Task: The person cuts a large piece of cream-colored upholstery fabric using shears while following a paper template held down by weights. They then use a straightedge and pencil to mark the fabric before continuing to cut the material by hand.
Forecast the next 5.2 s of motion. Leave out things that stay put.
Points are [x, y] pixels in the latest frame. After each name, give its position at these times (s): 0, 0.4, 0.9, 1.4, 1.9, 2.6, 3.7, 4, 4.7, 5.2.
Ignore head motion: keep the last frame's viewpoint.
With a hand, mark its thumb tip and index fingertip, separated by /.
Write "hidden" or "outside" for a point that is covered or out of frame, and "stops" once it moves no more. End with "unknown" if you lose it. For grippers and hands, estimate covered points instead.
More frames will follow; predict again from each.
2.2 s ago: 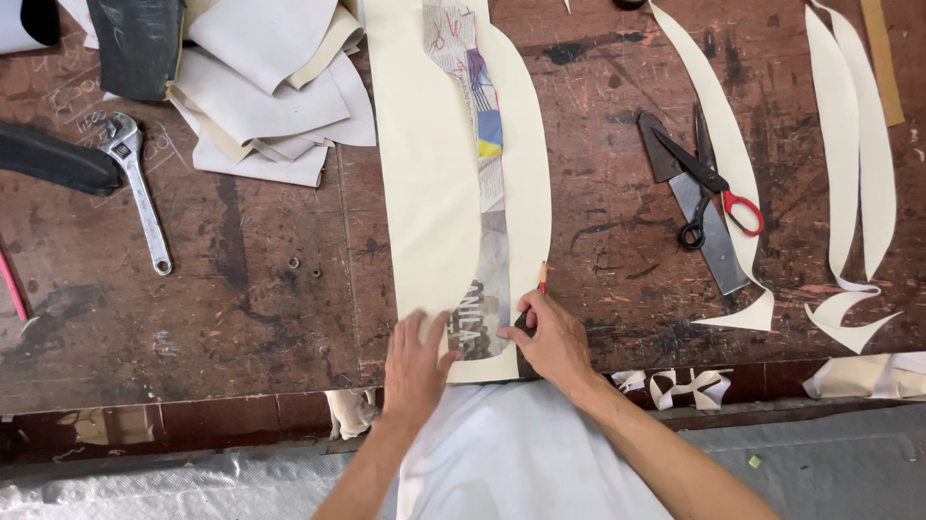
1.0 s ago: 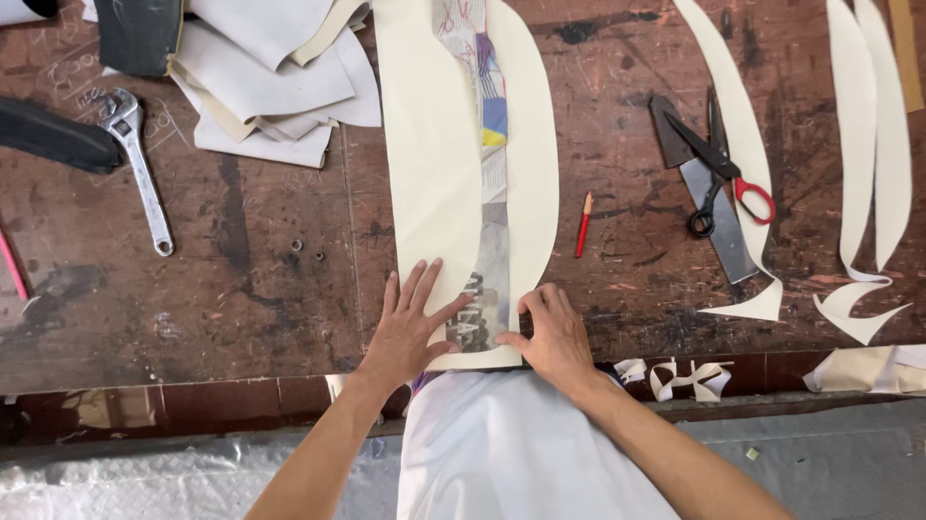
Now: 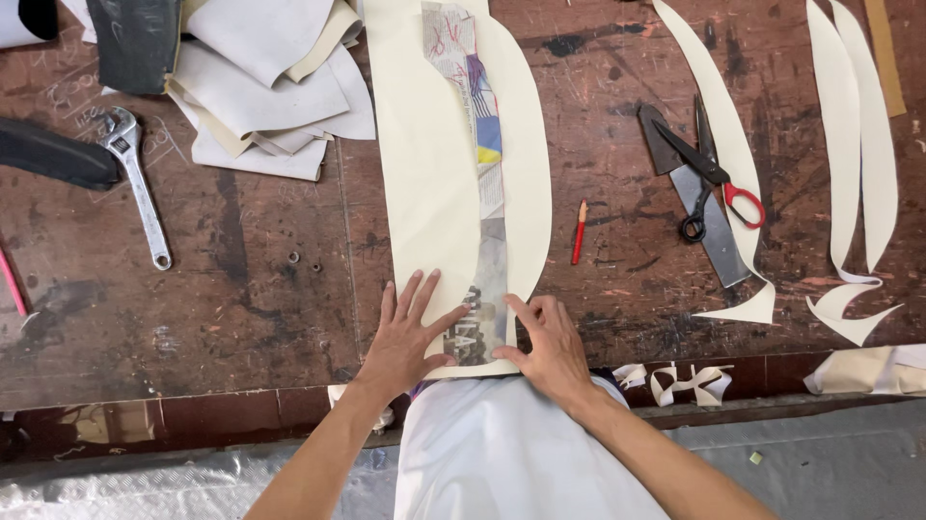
dark flat pointed weight: [657, 139] [657, 139] [657, 139] [657, 139] [657, 139] [657, 139] [644, 125] [575, 198] [474, 337] [476, 335]
right hand: [491, 354]/[512, 303] [492, 359]/[498, 299] [492, 358]/[498, 296] [492, 359]/[499, 297] [493, 357]/[500, 296] [629, 197]/[660, 163] [633, 140]/[660, 120] [578, 224]/[582, 198] [503, 334]/[471, 322] [499, 331]/[472, 320]

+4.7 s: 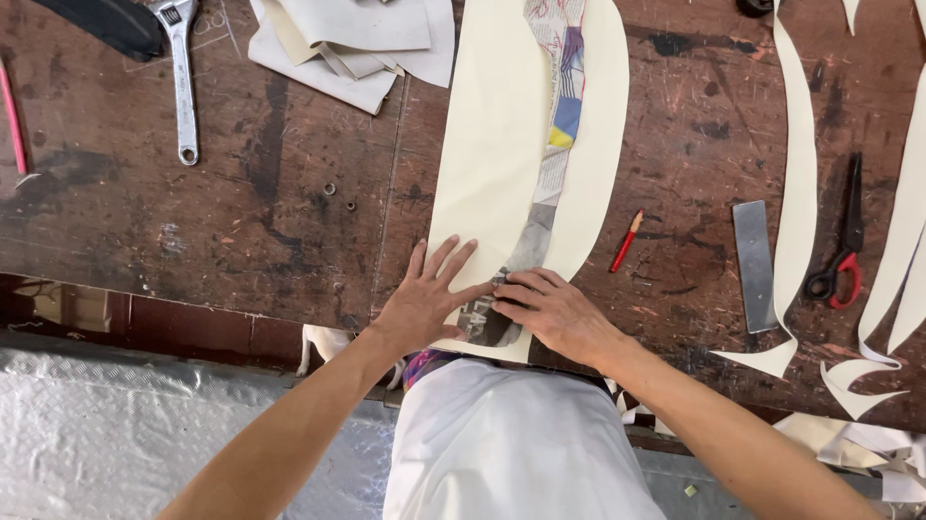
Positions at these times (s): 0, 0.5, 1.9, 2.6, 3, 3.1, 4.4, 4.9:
printed paper template: [551, 172] [551, 172] [564, 167] [580, 160] [581, 158] [579, 161] [570, 167] [563, 172]
dark flat pointed weight: [499, 318] [501, 316] [522, 315] stops
left hand: [465, 340]/[493, 281] [467, 339]/[494, 282] [532, 251]/[550, 221] [574, 130]/[587, 92] [594, 100]/[601, 36] [593, 103]/[599, 38] [595, 57]/outside [590, 57]/outside
right hand: [526, 321]/[497, 302] [524, 317]/[499, 300] [688, 275]/[695, 251] [552, 258]/[565, 204] [551, 258]/[570, 193] [549, 259]/[569, 190] [546, 269]/[561, 192] [593, 250]/[623, 198]

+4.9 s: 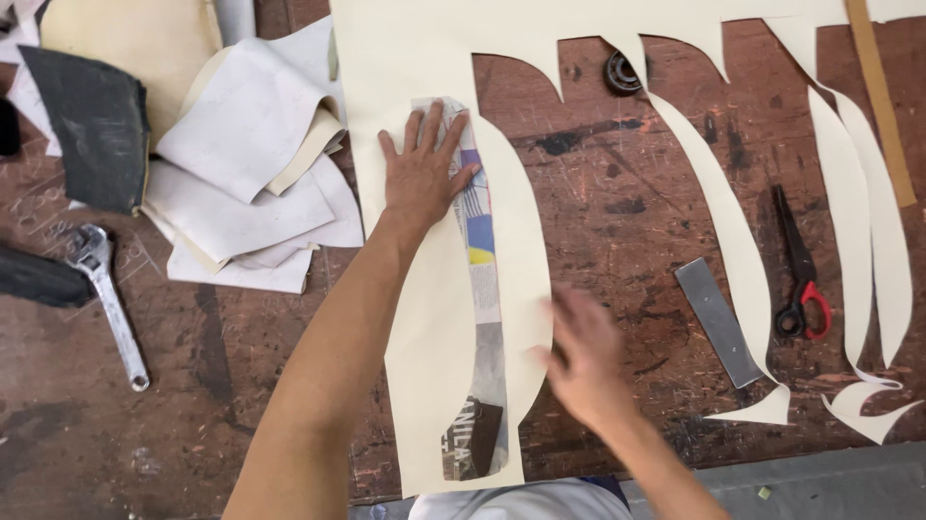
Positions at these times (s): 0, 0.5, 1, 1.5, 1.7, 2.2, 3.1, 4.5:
short red pencil: [581, 333] [581, 333] [581, 333] [581, 333] [581, 333] [581, 333] [581, 333] [836, 261]
rectangular steel plate: [718, 324] [717, 317] [718, 328] [606, 321] [498, 307] [465, 286] [451, 265] [451, 265]
round ball bearing: [624, 72] [624, 72] [624, 72] [624, 72] [624, 72] [624, 72] [558, 116] [418, 134]
left hand: [479, 167]/[465, 110] [475, 171]/[460, 109] [478, 175]/[465, 102] [478, 175]/[462, 105] [476, 175]/[460, 103] [473, 162]/[457, 87] [424, 98]/[473, 88] [410, 132]/[429, 112]
right hand: [532, 355]/[544, 301] [709, 341]/[737, 313] [701, 339]/[733, 331] [620, 327]/[621, 309] [505, 316]/[504, 308] [472, 295]/[495, 295] [543, 139]/[582, 95] [807, 263]/[817, 248]

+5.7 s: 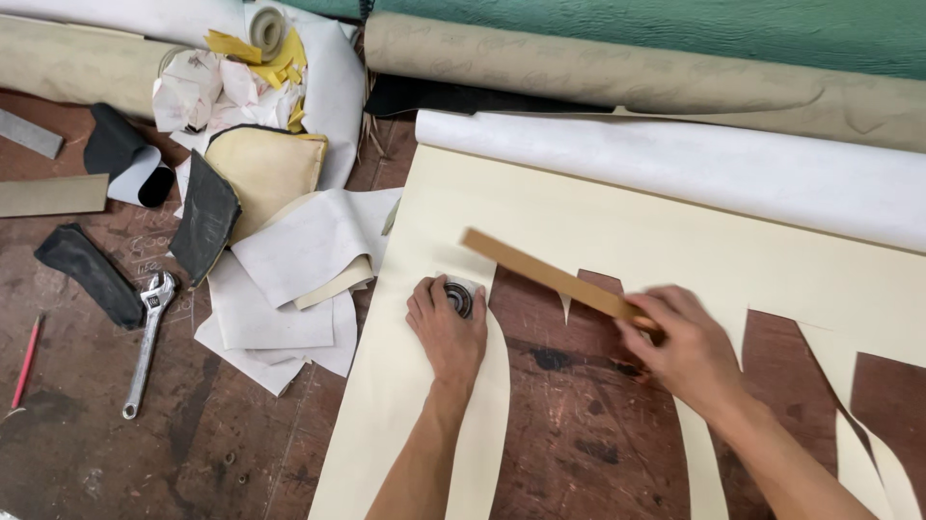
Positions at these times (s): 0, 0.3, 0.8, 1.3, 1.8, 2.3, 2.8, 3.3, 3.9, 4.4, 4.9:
short red pencil: [647, 326] [549, 286] [549, 286] [546, 287] [546, 287] [545, 286] [545, 289] [544, 291] [541, 292] [538, 289] [480, 258]
short tan ruler strip: [567, 285] [489, 265] [484, 265] [483, 265] [483, 266] [482, 266] [482, 266] [481, 268] stops
right hand: [628, 335]/[630, 308] [537, 293]/[538, 271] [539, 294]/[538, 272] [536, 297]/[536, 273] [534, 297]/[535, 274] [534, 297]/[535, 275] [537, 301]/[536, 277] [538, 302]/[535, 277] [537, 304]/[532, 280] [535, 302]/[530, 278] [513, 274]/[489, 257]

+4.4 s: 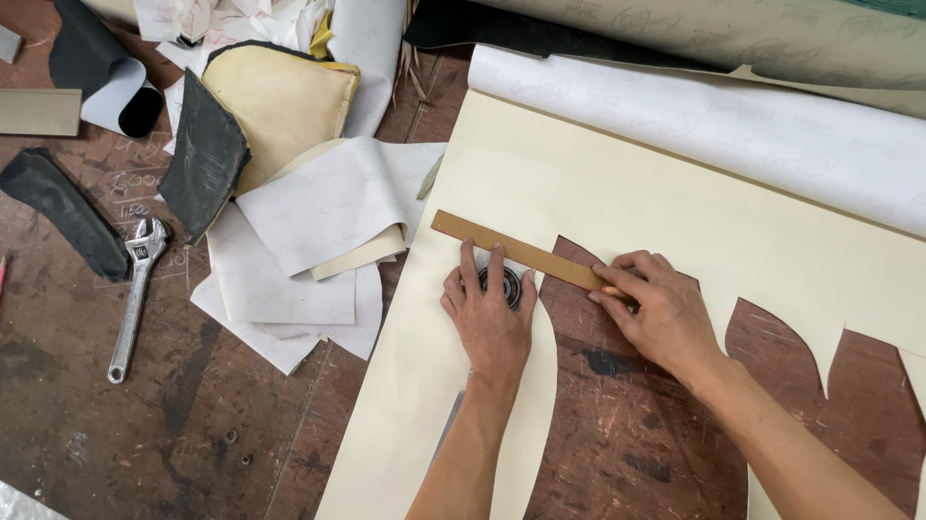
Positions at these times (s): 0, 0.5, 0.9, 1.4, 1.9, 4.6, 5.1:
short red pencil: [616, 293] [550, 252] [481, 223] [625, 287] [718, 443] hidden hidden
short tan ruler strip: [538, 260] [537, 263] [555, 270] [549, 289] [616, 396] outside outside
left hand: [531, 275]/[498, 249] [529, 279]/[496, 254] [533, 283]/[498, 249] [532, 292]/[497, 262] outside outside outside
right hand: [603, 302]/[599, 273] [582, 269]/[554, 247] [515, 237]/[487, 220] [633, 302]/[621, 281] [687, 450]/[710, 425] unknown

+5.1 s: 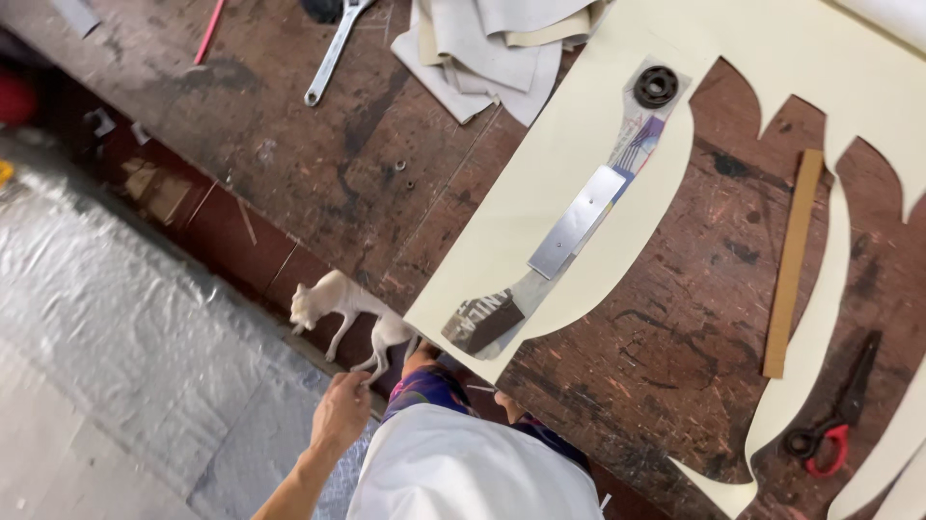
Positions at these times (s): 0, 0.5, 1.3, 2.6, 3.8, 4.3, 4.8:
short red pencil: hidden hidden hidden [417, 439] [421, 416] [416, 436] [415, 434]
long wooden straightedge: hidden [883, 408] [542, 216] [536, 218] [525, 211] stops
left hand: [364, 388]/[367, 375] [363, 239]/[376, 218] [567, 155]/[582, 118] [557, 150]/[582, 121] [554, 150]/[577, 122] [557, 140]/[579, 111] [554, 142]/[578, 113]

